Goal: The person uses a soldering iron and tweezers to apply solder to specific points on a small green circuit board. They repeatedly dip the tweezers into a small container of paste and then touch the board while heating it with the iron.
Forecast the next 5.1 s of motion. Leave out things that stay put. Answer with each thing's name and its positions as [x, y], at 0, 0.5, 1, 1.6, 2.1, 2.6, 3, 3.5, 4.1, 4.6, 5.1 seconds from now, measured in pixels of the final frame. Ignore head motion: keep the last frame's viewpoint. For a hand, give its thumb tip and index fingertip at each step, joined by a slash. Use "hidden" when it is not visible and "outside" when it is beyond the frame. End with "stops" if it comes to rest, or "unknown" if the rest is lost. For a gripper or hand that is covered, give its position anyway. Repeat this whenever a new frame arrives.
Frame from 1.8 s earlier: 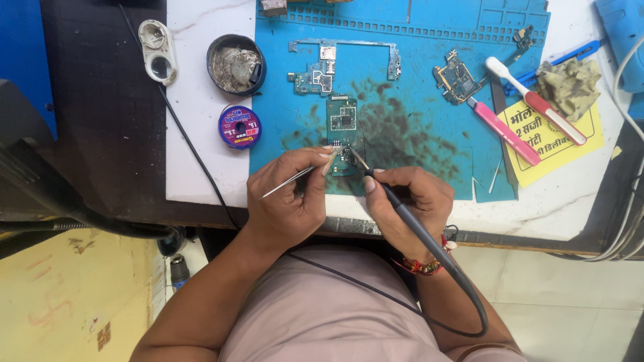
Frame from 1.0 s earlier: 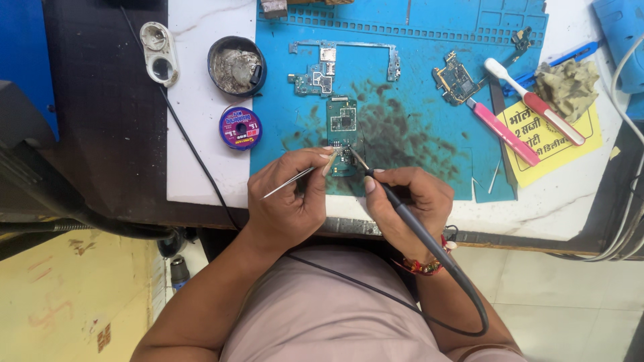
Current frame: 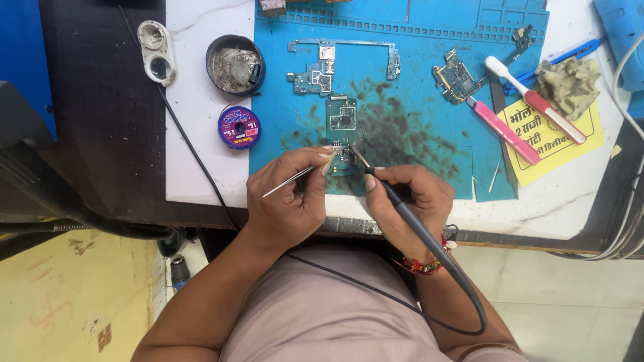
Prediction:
soldering iron: [404, 211] [403, 213] [405, 214] [410, 214] [401, 200] [372, 196] [425, 201] [384, 178] [412, 208] [406, 204] [405, 204]
metal tweezers: [299, 174] [299, 174] [300, 175] [295, 175] [278, 170] [261, 172] [286, 176] [287, 172] [296, 169] stops
small green rectangular circuit board: [341, 136] [341, 136] [341, 136] [341, 136] [346, 138] [354, 146] [357, 147] [351, 138] stops
left hand: [325, 162]/[322, 156] [325, 161]/[322, 156] [326, 161]/[322, 157] [324, 162]/[315, 155] [307, 163]/[288, 153] [289, 165]/[266, 157] [317, 167]/[304, 164] [315, 164]/[301, 157] [322, 161]/[315, 157] stops
right hand: [372, 178]/[382, 172] [371, 179]/[381, 174] [372, 179]/[382, 176] [378, 179]/[390, 174] [369, 174]/[383, 149] [347, 150]/[359, 136] [392, 151]/[402, 133] [362, 155]/[370, 121] [377, 173]/[389, 167] [371, 172]/[383, 172] [371, 170]/[382, 170]

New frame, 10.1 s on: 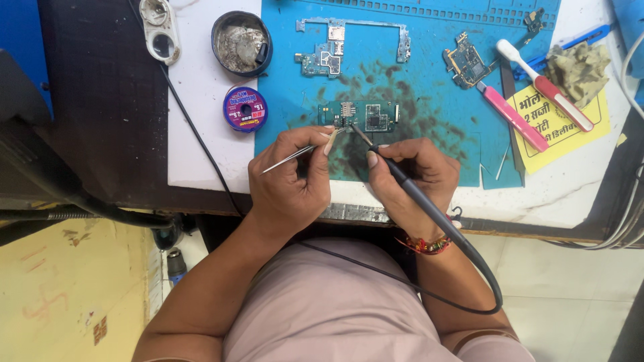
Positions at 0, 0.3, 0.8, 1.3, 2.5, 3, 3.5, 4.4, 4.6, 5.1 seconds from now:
metal tweezers: [303, 150] [303, 150] [303, 150] [303, 149] [269, 144] [290, 143] stops
left hand: [328, 140]/[321, 136] [328, 141]/[321, 137] [328, 141]/[321, 137] [328, 141]/[320, 137] [289, 128]/[282, 121] [319, 138]/[312, 134] stops

